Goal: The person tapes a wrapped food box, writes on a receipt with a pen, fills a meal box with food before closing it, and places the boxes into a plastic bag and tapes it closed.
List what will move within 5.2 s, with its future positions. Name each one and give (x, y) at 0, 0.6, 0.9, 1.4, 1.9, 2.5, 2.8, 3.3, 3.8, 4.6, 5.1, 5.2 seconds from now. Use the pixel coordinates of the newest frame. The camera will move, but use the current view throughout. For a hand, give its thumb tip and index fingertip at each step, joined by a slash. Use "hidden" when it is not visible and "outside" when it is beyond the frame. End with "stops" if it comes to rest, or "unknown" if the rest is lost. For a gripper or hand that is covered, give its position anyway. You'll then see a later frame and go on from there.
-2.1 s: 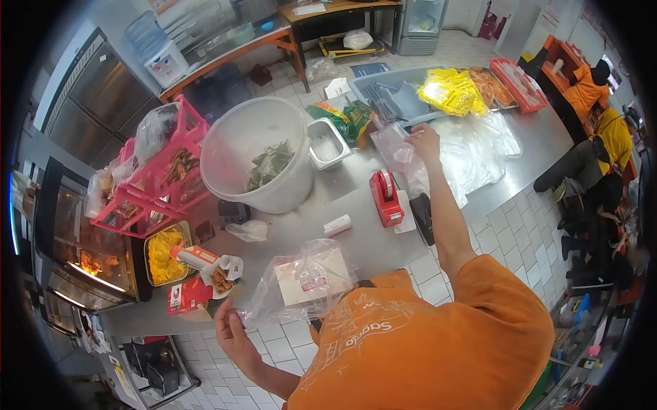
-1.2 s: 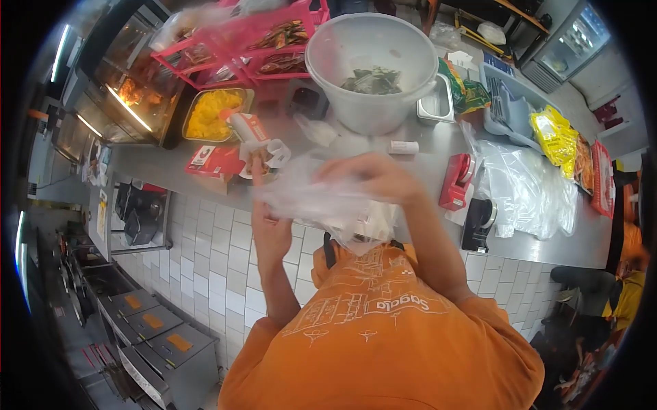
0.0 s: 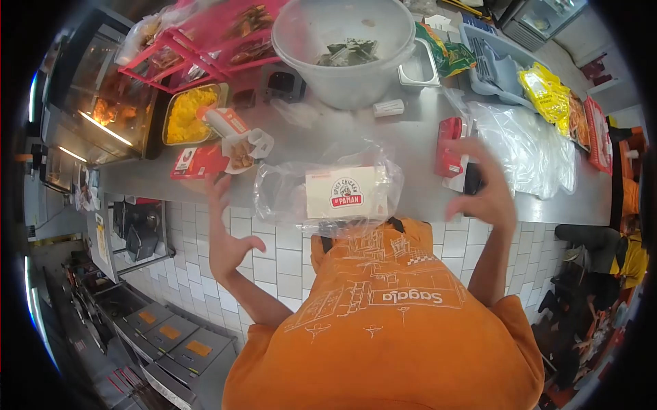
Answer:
cream and red printed food box: (347, 192) (342, 190) (361, 186) (365, 175) (366, 197) (338, 160) (270, 160) (368, 181) (402, 192) (405, 211) (402, 192) (400, 191)
clear plastic bag: (318, 190) (320, 181) (350, 180) (331, 167) (343, 196) (281, 159) (239, 177) (357, 187) (382, 187) (385, 202) (388, 174) (390, 165)
left hand: (258, 218)/(211, 174) (308, 185)/(300, 180) (331, 214)/(318, 176) (353, 203)/(329, 169) (345, 183)/(336, 158) (229, 125)/(213, 99) (237, 148)/(217, 116) (375, 193)/(384, 164) (397, 196)/(406, 169) (397, 189)/(397, 182) (392, 160)/(396, 156) (396, 163)/(398, 160)
right hand: (445, 205)/(455, 152) (384, 202)/(388, 143) (322, 187)/(322, 175) (311, 166)/(307, 169) (354, 186)/(328, 176) (408, 182)/(388, 120) (441, 75)/(440, 67) (410, 55)/(406, 54) (418, 59)/(422, 58) (389, 185)/(393, 184) (400, 158)/(401, 152) (395, 141)/(393, 132)

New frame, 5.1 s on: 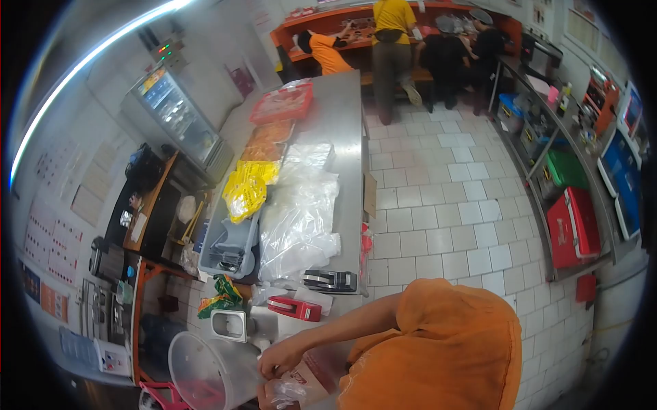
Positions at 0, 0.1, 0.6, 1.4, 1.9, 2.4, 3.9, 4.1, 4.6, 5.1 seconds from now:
cream and red printed food box: (305, 381) (304, 383) (321, 364) (319, 351) (319, 355) (320, 356) (312, 361) (310, 365) (302, 400) (302, 400)
clear plastic bag: (292, 389) (285, 388) (312, 385) (312, 368) (310, 370) (311, 370) (314, 372) (309, 377) (304, 408) outside
short paper receipt: (267, 350) (267, 350) (267, 350) (267, 350) (267, 350) (267, 350) (267, 350) (267, 350) (269, 352) (299, 350)
left hand: (280, 387)/(281, 381) (284, 384)/(285, 378) (312, 379)/(313, 375) (310, 369)/(310, 365) (311, 369)/(311, 366) (311, 369)/(312, 366) (312, 372)/(311, 372) (297, 376)/(301, 376) (291, 409)/outside (322, 384)/(326, 377)
right hand: (282, 378)/(278, 378) (270, 381)/(264, 381) (314, 382)/(310, 381) (315, 364)/(310, 363) (315, 367)/(312, 365) (316, 368)/(313, 367) (310, 368)/(308, 366) (319, 378)/(314, 376) (268, 357)/(263, 356) (290, 351)/(284, 350)

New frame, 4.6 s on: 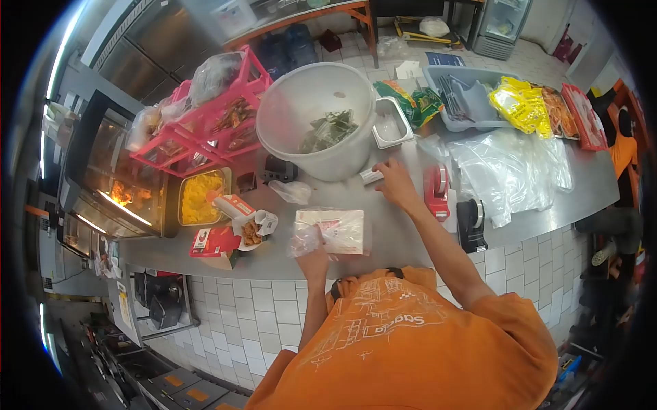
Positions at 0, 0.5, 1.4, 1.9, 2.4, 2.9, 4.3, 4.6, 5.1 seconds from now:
short paper receipt: (372, 175) (396, 215) (420, 244) (451, 278) (452, 292) (469, 275) (466, 278) (410, 282) (333, 250)
left hand: (322, 231)/(317, 230) (385, 269)/(387, 265) (404, 219)/(390, 199) (463, 297)/(465, 277) (468, 296)/(468, 276) (478, 282)/(477, 264) (459, 267)/(455, 261) (390, 284)/(387, 281) (308, 247)/(298, 243)
right hand: (378, 184)/(377, 178) (410, 218)/(406, 209) (473, 264)/(474, 265) (480, 288)/(480, 268) (482, 236)/(476, 239) (503, 280)/(500, 282) (474, 299)/(473, 283) (436, 294)/(421, 280) (353, 240)/(338, 219)

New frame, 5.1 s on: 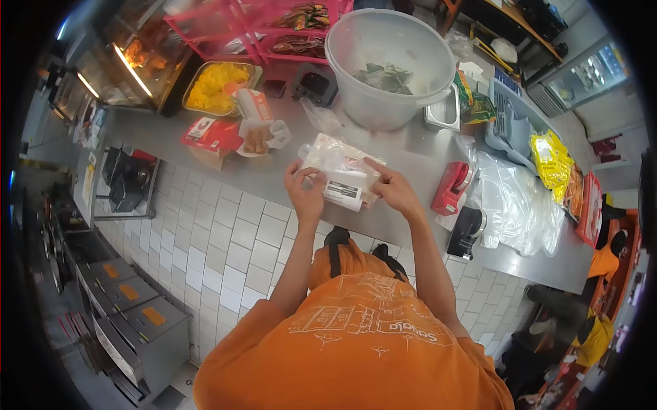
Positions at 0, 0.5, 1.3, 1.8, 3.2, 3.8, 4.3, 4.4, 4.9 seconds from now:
cream and red printed food box: (346, 169) (346, 168) (342, 166) (406, 145) (560, 260) stops
clear plastic bag: (335, 162) (338, 166) (344, 154) (424, 143) (565, 260) stops
short paper receipt: (344, 192) (339, 196) (340, 206) (419, 203) hidden hidden hidden hidden hidden
long paper receipt with QR code: (276, 133) (276, 133) (276, 133) (276, 133) (276, 133) (277, 131) (337, 170) (338, 173) (333, 173)
left hand: (319, 177)/(312, 169) (320, 169)/(310, 152) (325, 194)/(320, 185) (378, 231)/(379, 217) (392, 237)/(390, 233) (281, 136)/(278, 125) (324, 172)/(332, 164) (330, 187)/(337, 181) (314, 111)/(331, 101)
right hand: (372, 191)/(364, 163) (370, 191)/(393, 172) (334, 161)/(338, 154) (483, 128)/(466, 144) (526, 228)/(528, 223) (397, 183)/(398, 180) (323, 190)/(332, 184) (315, 202)/(325, 192) (344, 225)/(350, 223)

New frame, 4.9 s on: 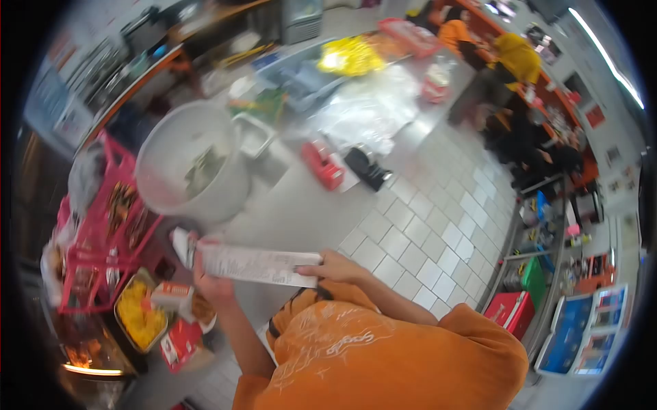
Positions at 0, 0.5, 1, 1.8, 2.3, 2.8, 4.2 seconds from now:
long paper receipt with QR code: (255, 264) (260, 267) (307, 214) (294, 213) stops
left hand: (195, 252)/(195, 233) (196, 250)/(183, 238) (205, 252)/(202, 245) (300, 226)/(283, 207) (299, 223)/(280, 207) (297, 225)/(276, 208) (305, 234)/(276, 209)
right hand: (302, 277)/(305, 270) (322, 275)/(307, 266) (356, 245)/(349, 235) (329, 164)/(327, 164) (284, 65)/(283, 63) (285, 50)/(290, 48) (292, 205)/(296, 204)

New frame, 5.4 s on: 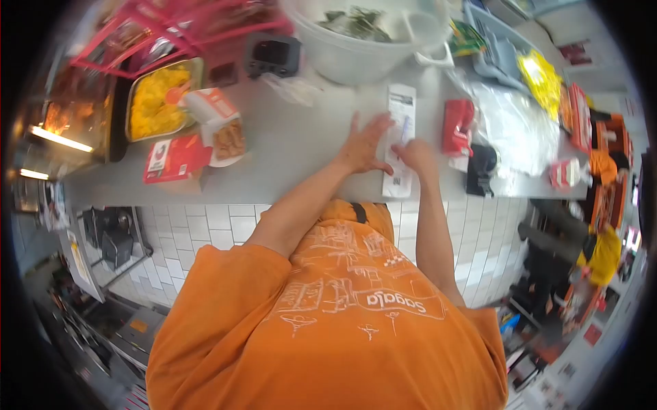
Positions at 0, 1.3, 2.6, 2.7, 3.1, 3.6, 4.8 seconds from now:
purple pen: (403, 131) (390, 145) stops
small white and orange snack box: (220, 125) (308, 149) (335, 158) (336, 157) (338, 157) (323, 158) (332, 157)
red meal box: (177, 160) (177, 160) (177, 160) (177, 160) (177, 160) (177, 160) (241, 144)
left hand: (394, 171)/(392, 121) (312, 147)/(287, 120) (335, 182)/(332, 151) (335, 183)/(334, 150) (338, 179)/(339, 140) (248, 167)/(241, 159) (206, 159)/(207, 155)
right hand: (393, 150)/(407, 154) (311, 141)/(327, 124) (344, 168)/(358, 156) (346, 167)/(358, 156) (348, 159)/(351, 152) (336, 143)/(341, 122) (288, 132)/(285, 121)

